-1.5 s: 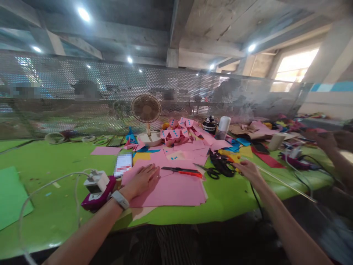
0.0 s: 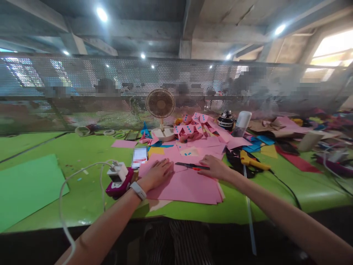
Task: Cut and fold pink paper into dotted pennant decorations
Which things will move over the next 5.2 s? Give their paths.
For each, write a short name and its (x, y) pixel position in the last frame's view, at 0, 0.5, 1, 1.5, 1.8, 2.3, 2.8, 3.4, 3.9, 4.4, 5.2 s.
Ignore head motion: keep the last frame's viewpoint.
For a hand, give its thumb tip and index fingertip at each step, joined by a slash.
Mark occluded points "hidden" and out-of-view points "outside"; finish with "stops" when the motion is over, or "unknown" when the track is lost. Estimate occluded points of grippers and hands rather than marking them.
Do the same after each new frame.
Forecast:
red utility knife: (195, 166) (197, 160) (199, 162) (203, 163) (203, 163) (200, 166) (201, 169) (197, 170) (206, 170) (202, 171) (195, 174)
folded pink paper piece: (164, 161) (168, 160) (168, 159) (169, 160) (169, 159) (169, 159) (169, 159) (169, 158) (173, 158) (174, 161) (175, 162)
left hand: (173, 172)/(174, 164) (170, 171)/(176, 165) (171, 172)/(176, 165) (172, 172)/(175, 165) (172, 172)/(175, 165) (172, 173)/(176, 165) (171, 173)/(176, 166) (172, 171)/(176, 165) (181, 171)/(184, 165) (169, 176)/(173, 167) (170, 175)/(173, 168)
right hand: (199, 170)/(199, 164) (204, 163)/(202, 160) (206, 164)/(203, 161) (211, 165)/(208, 161) (210, 165)/(208, 161) (204, 168)/(201, 165) (206, 170)/(201, 167) (203, 171)/(199, 168) (212, 171)/(208, 167) (206, 172)/(202, 169) (201, 176)/(196, 173)

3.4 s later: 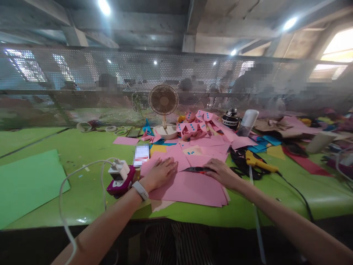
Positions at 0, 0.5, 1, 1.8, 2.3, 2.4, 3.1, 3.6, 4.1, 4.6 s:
red utility knife: (201, 170) (210, 170) (206, 171) (199, 174) (201, 171) (205, 171) (203, 174) (201, 177) (197, 179) (194, 179)
folded pink paper piece: (172, 157) (176, 157) (176, 160) (178, 162) (182, 159) (184, 159) (185, 163) (184, 163) stops
left hand: (174, 171)/(179, 164) (184, 171)/(187, 165) (172, 176)/(176, 166) (172, 175)/(176, 167) (179, 174)/(181, 165) (184, 173)/(185, 166) (173, 176)/(177, 168) (173, 176)/(176, 168) (172, 176)/(177, 168) (170, 173)/(176, 166)
right hand: (207, 172)/(203, 168) (216, 172)/(212, 167) (210, 172)/(205, 170) (204, 177)/(200, 174) (209, 174)/(204, 170) (213, 174)/(207, 170) (208, 176)/(202, 172) (205, 180)/(200, 176) (202, 182)/(197, 179) (200, 183)/(195, 179)

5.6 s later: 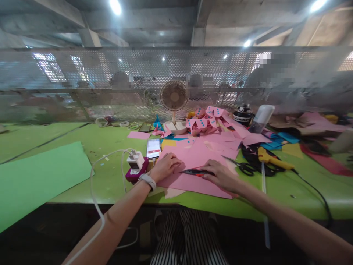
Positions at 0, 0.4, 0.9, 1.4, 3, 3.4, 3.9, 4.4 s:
red utility knife: (197, 172) (194, 173) (206, 156) (218, 142) hidden (221, 144) stops
folded pink paper piece: (189, 158) (189, 159) (189, 158) (191, 155) (193, 158) (195, 163) (192, 164) (186, 154)
left hand: (179, 165)/(182, 164) (178, 164)/(182, 163) (182, 169)/(178, 158) (182, 167)/(179, 160) unknown
right hand: (202, 176)/(198, 172) (199, 176)/(195, 172) (213, 161)/(209, 157) (219, 143)/(219, 142) (202, 143)/(204, 145) (203, 145)/(203, 143) (208, 170)/(194, 169) (208, 163)/(203, 154)

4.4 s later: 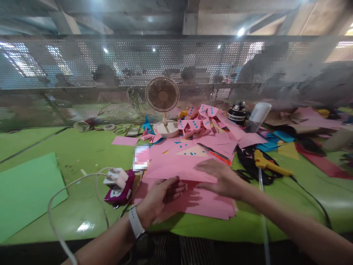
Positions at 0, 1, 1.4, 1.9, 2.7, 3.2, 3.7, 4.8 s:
folded pink paper piece: (178, 168) (184, 172) stops
left hand: (178, 177)/(181, 180) (188, 184)/(182, 187) (178, 184)/(169, 186) (190, 202)/(188, 180) (202, 222)/(198, 184) (201, 219)/(195, 183) (201, 219)/(195, 184) (186, 215)/(179, 184)
right hand: (203, 179)/(197, 168) (195, 184)/(198, 185) (196, 184)/(199, 185) (197, 183)/(199, 186) (199, 183)/(204, 183) (214, 175)/(216, 173) (195, 212)/(192, 180) (276, 167)/(235, 153)

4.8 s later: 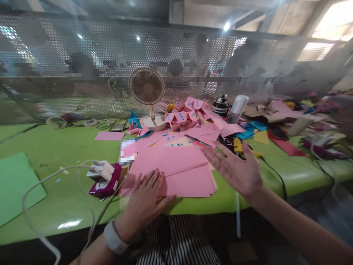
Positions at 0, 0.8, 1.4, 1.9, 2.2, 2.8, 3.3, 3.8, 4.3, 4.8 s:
left hand: (172, 199)/(165, 173) (193, 172)/(194, 182) (166, 184)/(171, 181) (160, 179)/(166, 179) (160, 180)/(166, 178) (165, 171)/(165, 174) (175, 175)/(177, 165) (188, 187)/(179, 165) (187, 187)/(179, 167) (186, 187)/(175, 168)
right hand: (243, 148)/(213, 140) (223, 157)/(193, 156) (194, 169)/(189, 168) (190, 170)/(186, 171) (186, 172)/(183, 171) (183, 168)/(184, 169) (181, 165)/(182, 166) (184, 164)/(189, 164) (197, 156)/(200, 158) (182, 185)/(177, 165)

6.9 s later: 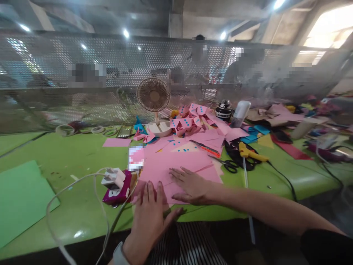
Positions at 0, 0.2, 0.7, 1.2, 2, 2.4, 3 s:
folded pink paper piece: (173, 165) (174, 166) (176, 166) (177, 162) (174, 162) (178, 163) (181, 166)
left hand: (178, 208)/(160, 183) (179, 208)/(160, 183) (179, 201)/(164, 183) (181, 177)/(182, 179) (171, 175)/(172, 176) (179, 177)/(181, 177) unknown
right hand: (174, 200)/(169, 176) (195, 187)/(190, 166) (202, 177)/(200, 162) (196, 173)/(193, 174) (215, 159)/(208, 159) (196, 170)/(192, 174) (194, 164)/(189, 159)

